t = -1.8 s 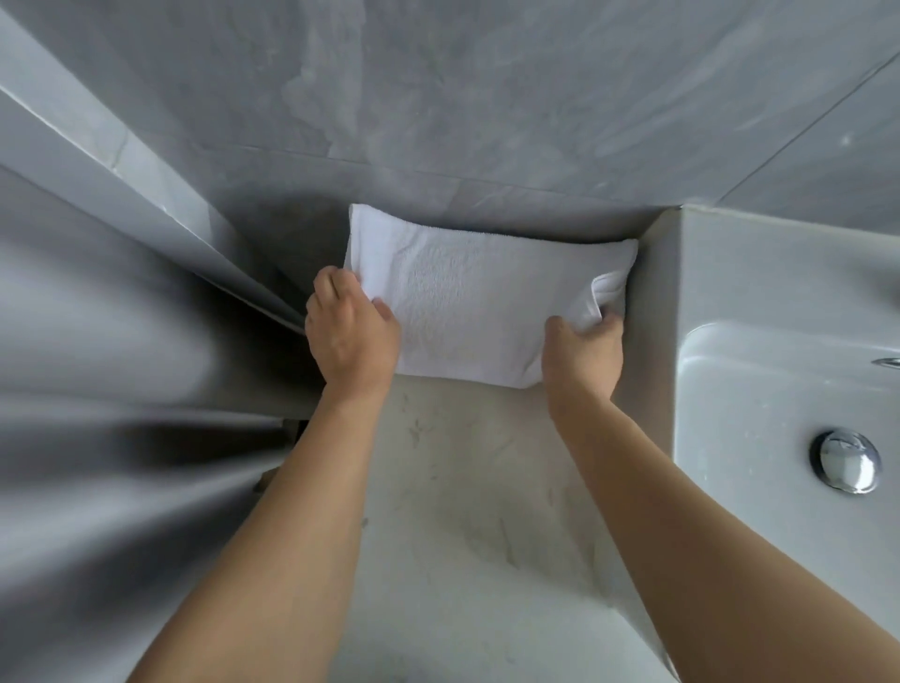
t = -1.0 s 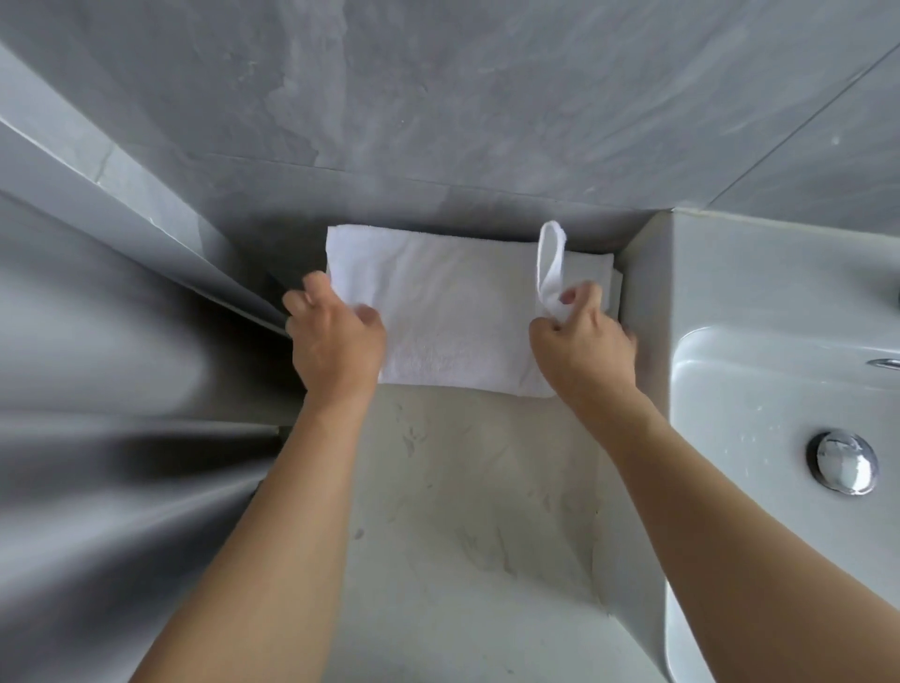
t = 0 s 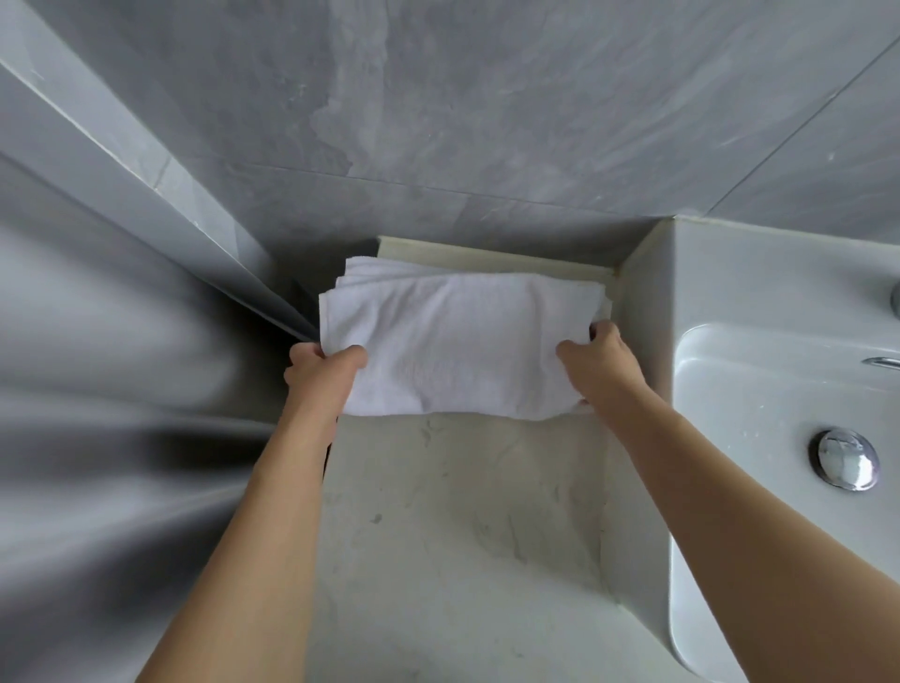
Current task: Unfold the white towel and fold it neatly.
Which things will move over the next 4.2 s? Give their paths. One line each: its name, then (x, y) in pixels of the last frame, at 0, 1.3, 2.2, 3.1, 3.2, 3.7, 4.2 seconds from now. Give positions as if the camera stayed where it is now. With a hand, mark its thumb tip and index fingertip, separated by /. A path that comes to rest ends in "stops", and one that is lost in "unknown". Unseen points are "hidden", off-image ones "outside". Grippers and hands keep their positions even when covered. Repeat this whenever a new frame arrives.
white folded towel: (464, 345) (450, 362) (455, 371) (461, 355) (455, 356) (522, 427) (714, 605)
white folded towel: (394, 276) (469, 407) stops
left hand: (359, 361)/(338, 352) (383, 321)/(337, 288) (345, 374)/(343, 353) (338, 314)/(356, 299) (325, 313)/(341, 303) (386, 347)/(390, 354) (610, 517)/(618, 532)
right hand: (565, 346)/(579, 333) (431, 304)/(430, 289) (470, 328)/(458, 316) (516, 350)/(547, 321) (557, 370)/(579, 354) (693, 449)/(628, 431) (870, 539)/(853, 535)

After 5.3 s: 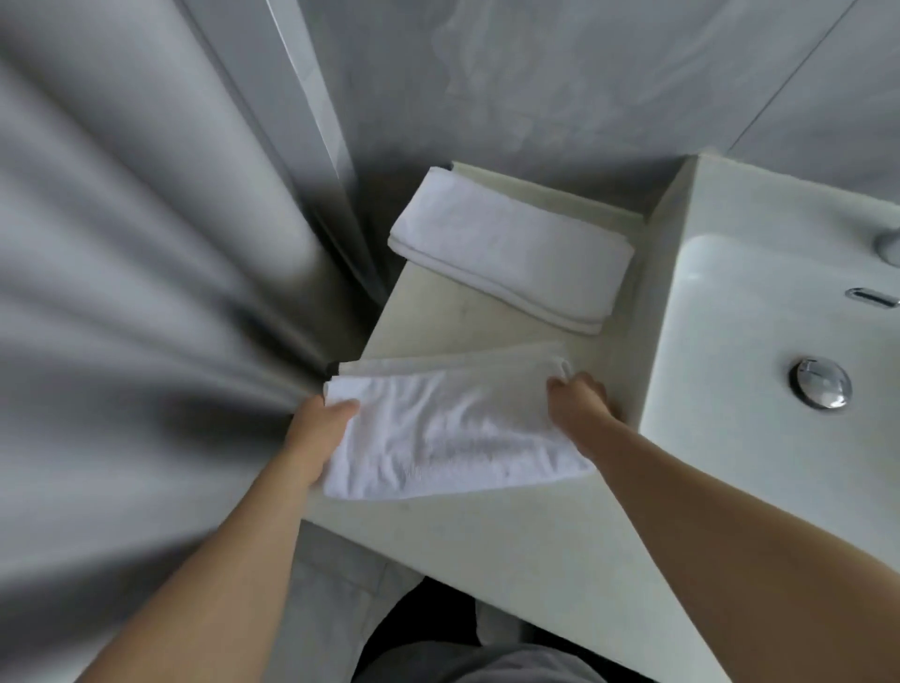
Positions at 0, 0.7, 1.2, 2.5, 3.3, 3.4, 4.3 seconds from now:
white folded towel: (453, 430) (461, 377) (719, 392) outside outside outside outside
left hand: (357, 402)/(358, 405) (374, 334)/(355, 329) (725, 288)/(738, 296) outside outside outside outside
right hand: (554, 376)/(565, 390) (555, 318)/(555, 331) (827, 336)/(782, 351) outside outside outside outside

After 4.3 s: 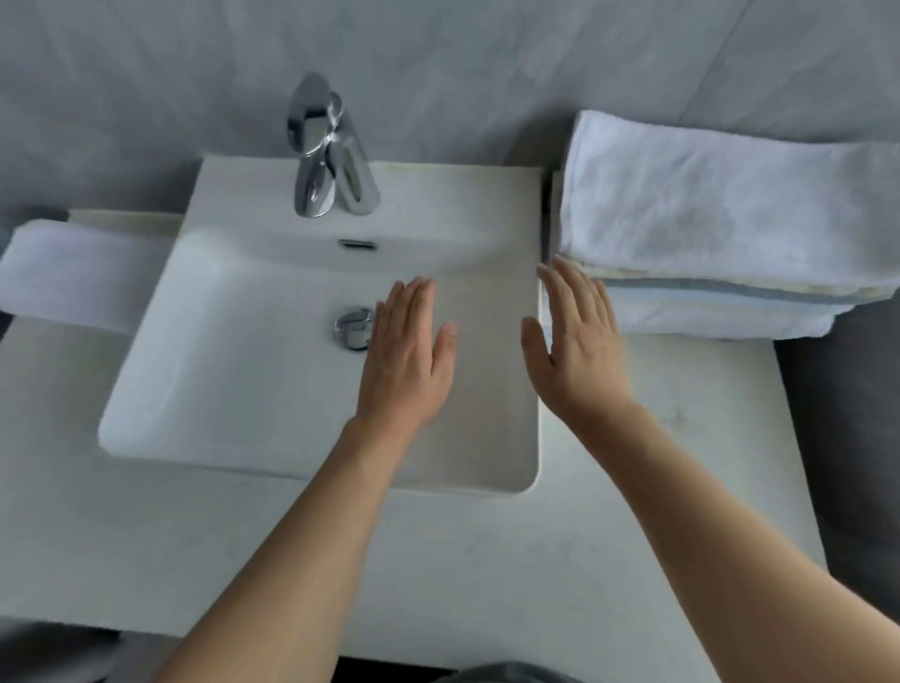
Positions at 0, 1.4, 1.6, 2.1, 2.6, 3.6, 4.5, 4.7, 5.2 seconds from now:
white folded towel: (87, 275) (121, 270) (132, 269) (137, 262) (140, 262) (166, 389) (593, 286) (692, 237) (719, 208)
left hand: (444, 325)/(424, 285) outside (8, 264)/(10, 270) (29, 232)/(40, 237) (38, 219)/(29, 220) outside (475, 239)/(478, 240) (587, 188)/(588, 193) (614, 148)/(588, 126)
right hand: (532, 321)/(545, 272) (148, 296)/(151, 311) (164, 289)/(172, 298) (165, 246)/(175, 256) (187, 253)/(169, 257) (201, 389)/(277, 346) (808, 250)/(801, 270) (897, 193)/(894, 207) (870, 165)/outside

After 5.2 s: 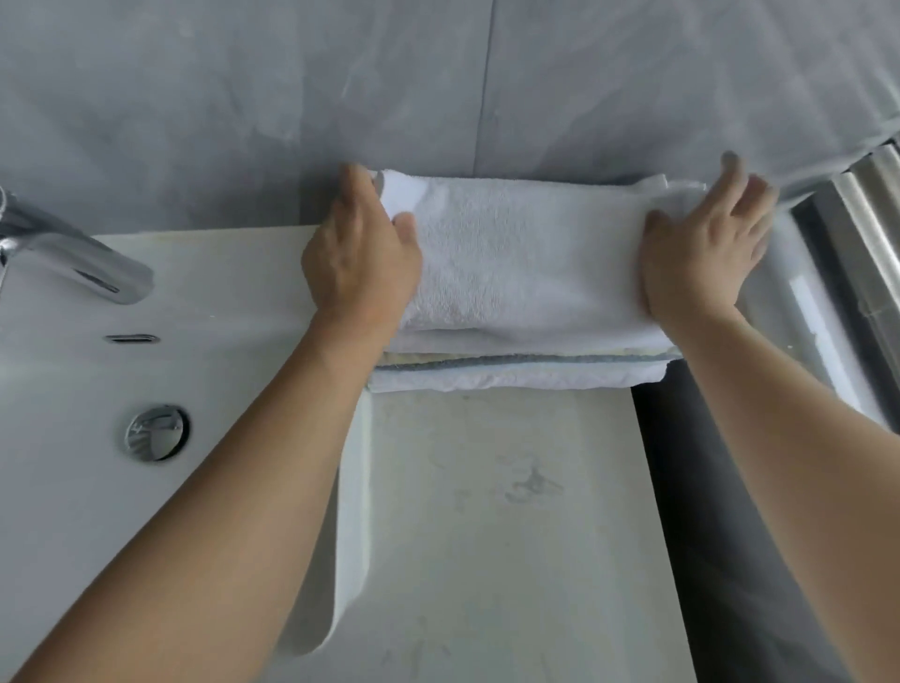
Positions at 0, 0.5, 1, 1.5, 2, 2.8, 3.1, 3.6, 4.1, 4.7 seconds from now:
left hand: (395, 215)/(365, 189) (455, 256)/(429, 197) (394, 294)/(365, 233) (51, 495)/(33, 438) outside outside outside outside outside outside
right hand: (671, 215)/(729, 161) (581, 213)/(600, 198) (523, 268)/(530, 226) (127, 494)/(132, 439) outside outside outside/(30, 352) outside outside outside

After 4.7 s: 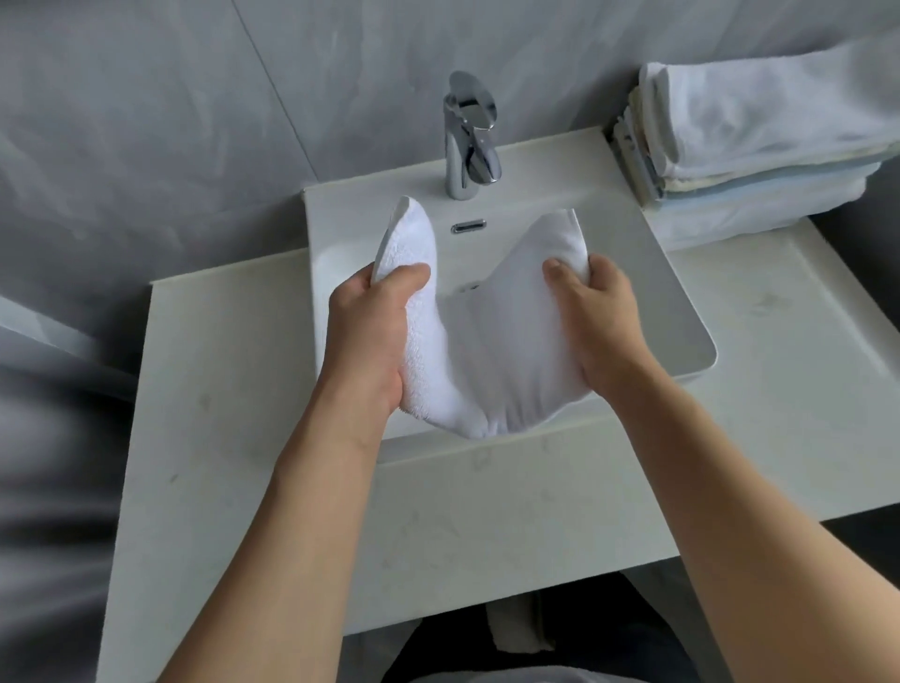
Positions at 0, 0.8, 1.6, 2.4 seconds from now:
white folded towel: (485, 349) (718, 244) (775, 102) (779, 108)
left hand: (429, 275)/(424, 275) (647, 177)/(644, 186) (686, 63)/(654, 92) (753, 97)/(717, 66)
right hand: (551, 259)/(558, 284) (843, 169)/(827, 196) outside (824, 75)/(813, 52)

